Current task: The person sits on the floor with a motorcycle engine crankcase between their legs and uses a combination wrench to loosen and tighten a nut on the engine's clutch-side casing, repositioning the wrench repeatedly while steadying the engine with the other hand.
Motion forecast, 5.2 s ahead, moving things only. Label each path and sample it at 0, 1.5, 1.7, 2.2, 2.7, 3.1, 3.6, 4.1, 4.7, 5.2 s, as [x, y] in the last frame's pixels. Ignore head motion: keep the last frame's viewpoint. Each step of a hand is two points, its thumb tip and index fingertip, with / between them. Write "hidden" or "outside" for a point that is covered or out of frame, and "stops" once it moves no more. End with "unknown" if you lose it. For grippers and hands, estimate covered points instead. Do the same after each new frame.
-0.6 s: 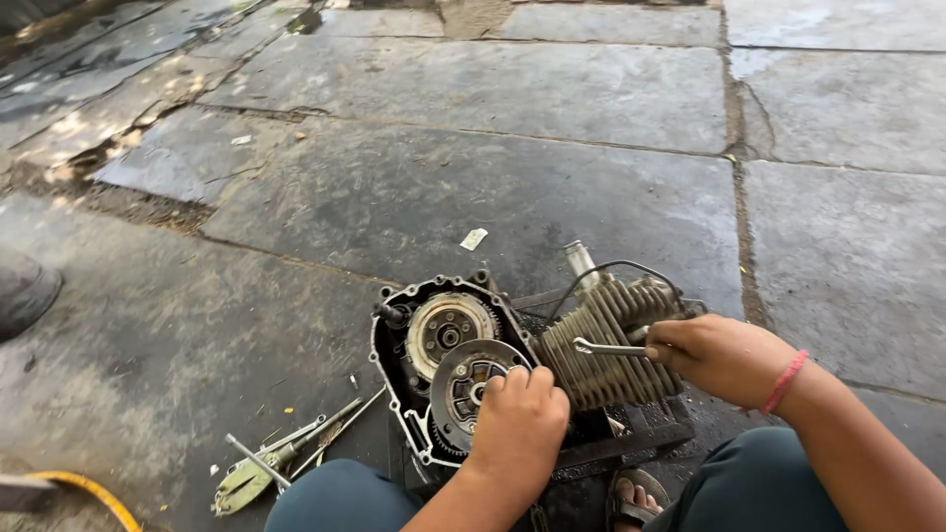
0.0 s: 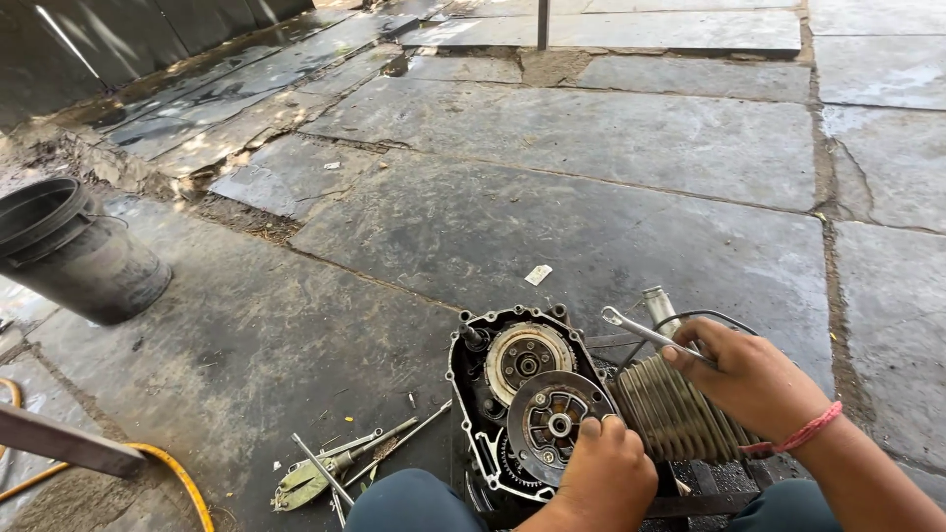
silver ring wrench: [668, 344] [634, 353] [656, 335] [631, 346] [583, 352] [621, 332] [631, 346] [611, 400] [620, 322] [680, 328]
left hand: [633, 479]/[623, 473] [560, 360]/[561, 354] [507, 320]/[525, 313] [569, 349]/[586, 314] [537, 368]/[576, 333] [536, 347]/[539, 337] [577, 389]/[554, 355] [569, 390]/[555, 384] [545, 355]/[547, 378] [562, 364]/[562, 366]
right hand: [659, 352]/[680, 352] [634, 354]/[648, 357] [629, 342]/[623, 339] [621, 364]/[612, 357] [570, 388]/[570, 381] [600, 347]/[601, 362] [638, 355]/[621, 337] [603, 417]/[588, 387] [708, 303]/[684, 285] [690, 289]/[650, 320]

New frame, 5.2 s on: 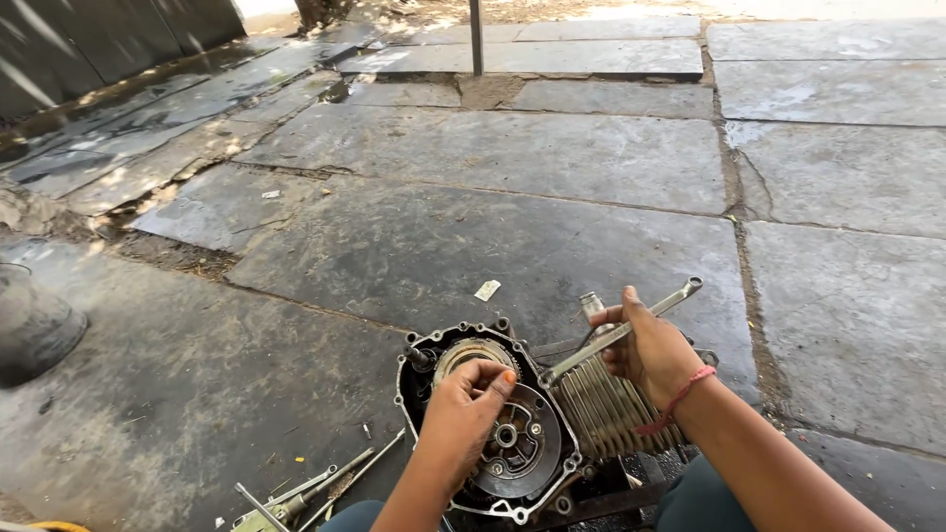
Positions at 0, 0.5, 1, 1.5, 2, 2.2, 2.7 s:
silver ring wrench: [621, 331] [584, 326] [564, 313] [575, 359] [566, 322] [573, 327] [584, 352]
left hand: [514, 375]/[514, 377] [479, 361]/[464, 362] [486, 371]/[438, 347] [487, 367]/[440, 344] [490, 368]/[440, 345] [493, 365]/[441, 342] [480, 371]/[437, 352]
right hand: [627, 294]/[594, 326] [584, 316]/[576, 321] [568, 300]/[566, 303] [584, 345]/[589, 351] [573, 308]/[573, 315] [579, 315]/[582, 321] [649, 321]/[639, 332]

